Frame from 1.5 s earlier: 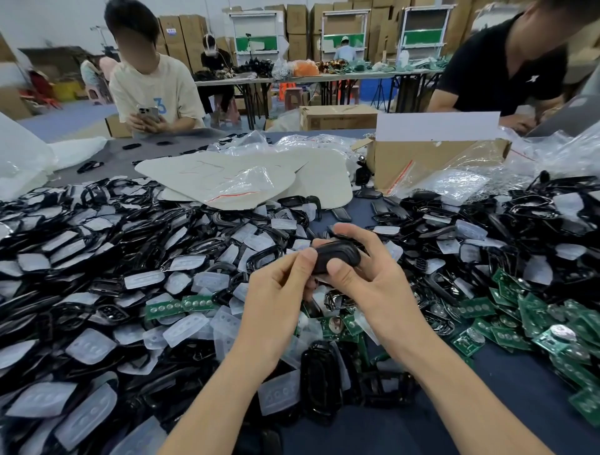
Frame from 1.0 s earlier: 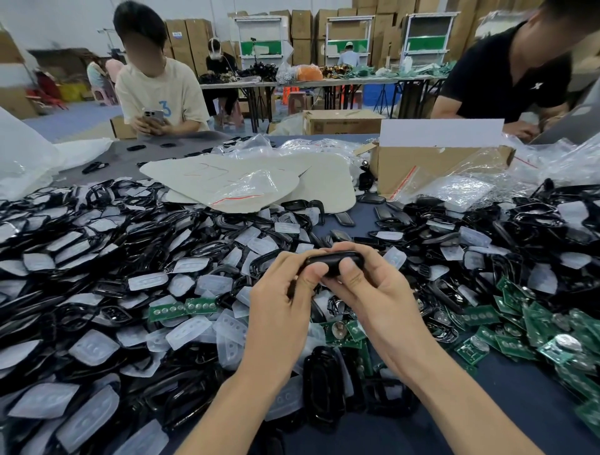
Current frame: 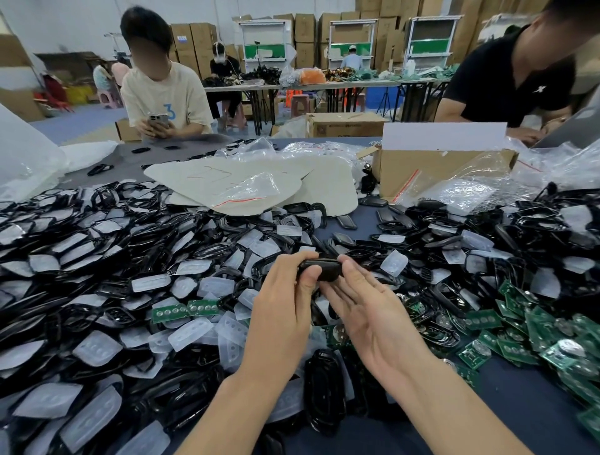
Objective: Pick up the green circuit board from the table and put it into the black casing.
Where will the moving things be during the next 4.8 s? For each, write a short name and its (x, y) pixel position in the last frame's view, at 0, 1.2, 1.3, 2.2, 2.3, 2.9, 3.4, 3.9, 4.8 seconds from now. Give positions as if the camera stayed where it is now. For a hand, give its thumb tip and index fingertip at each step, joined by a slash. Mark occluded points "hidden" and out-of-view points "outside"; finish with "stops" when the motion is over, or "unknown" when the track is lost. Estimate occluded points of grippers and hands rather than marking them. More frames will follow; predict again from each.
assembled black key fob casing: (321, 269) (319, 268) (319, 267) (327, 261) (327, 261) (324, 265) (336, 277) stops
left hand: (312, 265)/(319, 255) (308, 260)/(314, 238) (308, 261)/(317, 243) (313, 263)/(322, 249) (319, 262)/(324, 246) (318, 263)/(325, 251) (335, 281)/(338, 256) (315, 287)/(328, 257) (324, 291)/(335, 261)
right hand: (345, 264)/(330, 256) (336, 268)/(334, 244) (335, 267)/(333, 245) (342, 266)/(338, 248) (338, 266)/(337, 251) (336, 266)/(331, 248) (344, 259)/(331, 254) (331, 280)/(322, 268) (339, 279)/(327, 264)

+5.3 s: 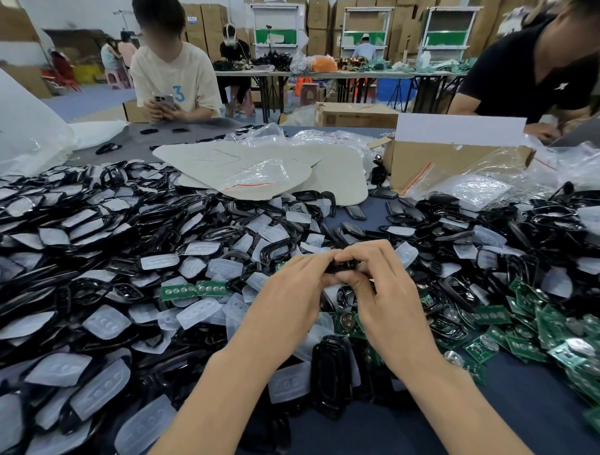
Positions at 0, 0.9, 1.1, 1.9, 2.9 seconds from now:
assembled black key fob casing: (343, 265) (345, 260) (341, 260) (336, 265) (342, 249)
left hand: (319, 280)/(341, 252) (338, 267)/(340, 245) (337, 266)/(341, 245) (337, 272)/(351, 266) (337, 254)/(357, 243)
right hand: (347, 268)/(338, 255) (347, 262)/(335, 246) (348, 262)/(337, 234) (347, 268)/(341, 261) (340, 258)/(336, 238)

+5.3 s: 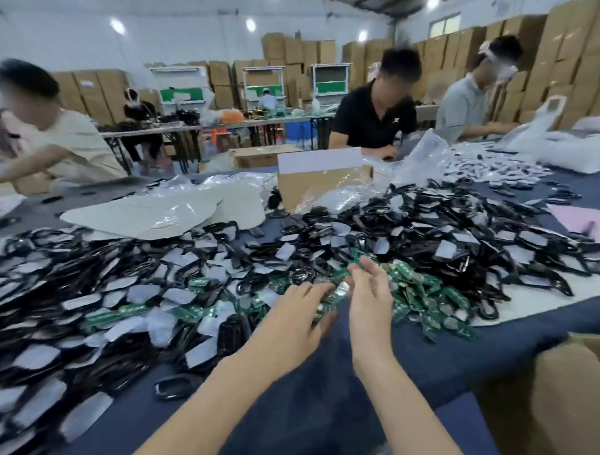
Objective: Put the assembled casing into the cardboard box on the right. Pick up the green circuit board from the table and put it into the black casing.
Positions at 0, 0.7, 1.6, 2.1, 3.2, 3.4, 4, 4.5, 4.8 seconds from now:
green circuit board: hidden hidden (250, 293) (207, 260) (212, 256) (214, 255) (224, 257) stops
black casing half shell: hidden hidden hidden hidden (263, 236) (262, 235) (236, 252) (230, 254) (228, 255)
left hand: (336, 311)/(335, 282) (256, 312)/(257, 301) (258, 289)/(253, 289) (207, 253)/(209, 255) (212, 257)/(214, 249) (214, 256)/(218, 251) (219, 255)/(216, 251) (214, 254)/(212, 249) (214, 255)/(211, 251)
right hand: (358, 268)/(356, 253) (254, 245)/(248, 232) (280, 254)/(268, 246) (268, 240)/(264, 236) (267, 237)/(261, 233) (264, 234)/(266, 221) (241, 249)/(238, 248) (236, 257)/(230, 252) (233, 258)/(229, 254)

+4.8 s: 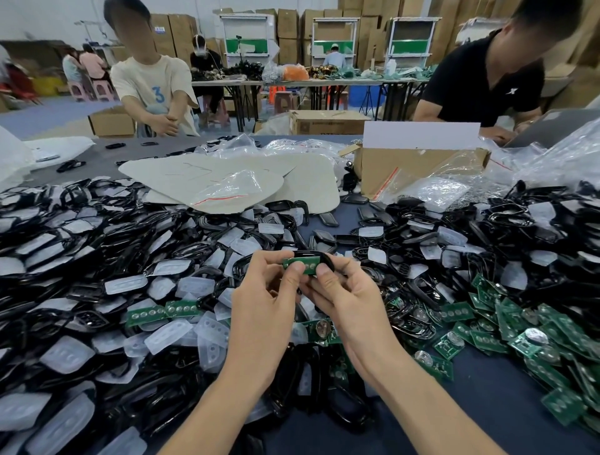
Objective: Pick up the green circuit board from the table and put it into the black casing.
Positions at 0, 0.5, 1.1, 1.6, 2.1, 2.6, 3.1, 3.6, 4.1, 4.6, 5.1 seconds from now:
green circuit board: (302, 265) (298, 266) (298, 263) (303, 262) (359, 237) (432, 249) (431, 249) (376, 246) (118, 232) (7, 257) (82, 222)
black casing half shell: (311, 261) (306, 261) (302, 263) (305, 263) (361, 237) (436, 249) (436, 247) (377, 243) (118, 226) (8, 252) (84, 216)
left hand: (298, 263)/(295, 258) (295, 263)/(290, 259) (297, 261)/(278, 248) (299, 263)/(297, 269) (298, 265)/(304, 244) (343, 307)/(346, 295) (391, 321)/(388, 314) (257, 243)/(260, 244) outside outside (39, 242)/(37, 242)
right hand: (318, 267)/(313, 260) (312, 270)/(311, 263) (310, 270)/(310, 264) (311, 267)/(311, 260) (360, 239)/(356, 235) (440, 237)/(428, 231) (438, 238)/(429, 230) (373, 231)/(361, 225) (113, 208)/(92, 209) outside (79, 197)/(55, 194)

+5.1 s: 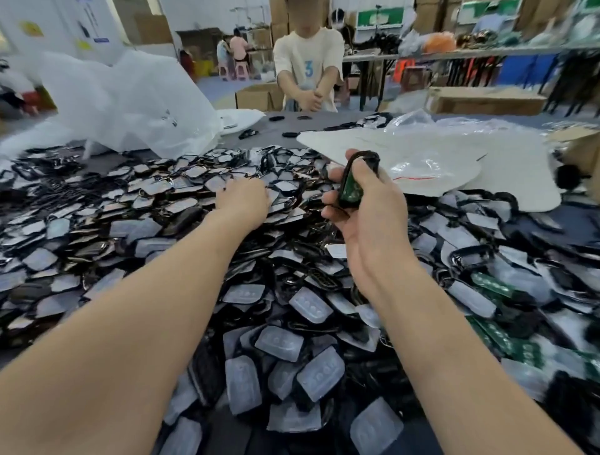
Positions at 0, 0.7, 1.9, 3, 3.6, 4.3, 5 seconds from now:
green circuit board: (353, 185) outside hidden hidden outside outside outside
black casing half shell: (357, 179) outside outside outside outside outside outside
black casing cover with gray button pad: hidden (495, 205) outside outside (596, 268) (599, 268) outside
left hand: (262, 197)/(257, 196) (486, 217)/(510, 206) outside outside (590, 272)/outside (582, 276)/(591, 271) outside
right hand: (355, 160)/(342, 154) outside outside outside outside outside outside

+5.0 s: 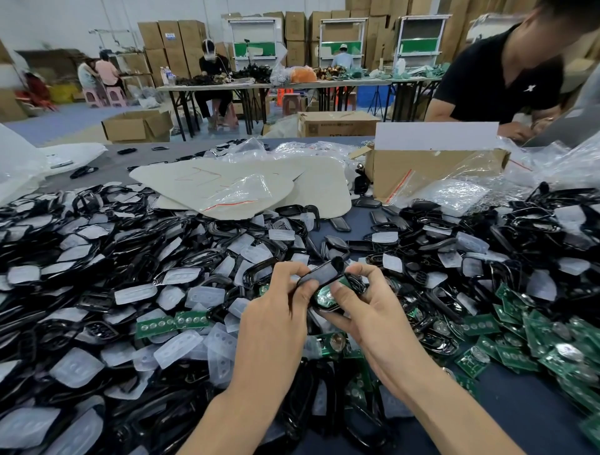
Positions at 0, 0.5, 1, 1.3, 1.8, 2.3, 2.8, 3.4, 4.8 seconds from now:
black casing half shell: (338, 293) (340, 291) (347, 292) (350, 288) (343, 278) (334, 280) (326, 284) (328, 287) (329, 279)
black casing cover with gray button pad: (320, 275) (326, 275) (343, 277) (343, 278) (340, 274) (333, 285) (325, 290) (328, 291) (328, 285)
left hand: (318, 283)/(311, 279) (318, 289)/(313, 289) (327, 292)/(333, 280) (333, 295)/(336, 279) (320, 274)/(323, 269) (315, 279)/(337, 286) (309, 273)/(326, 274) (305, 277)/(326, 285) (311, 274)/(334, 281)
right hand: (330, 283)/(339, 273) (329, 282)/(326, 261) (343, 271)/(330, 263) (349, 265)/(331, 262) (352, 264)/(339, 254) (328, 285)/(324, 258) (320, 302)/(328, 245) (316, 299)/(328, 248) (328, 279)/(320, 255)

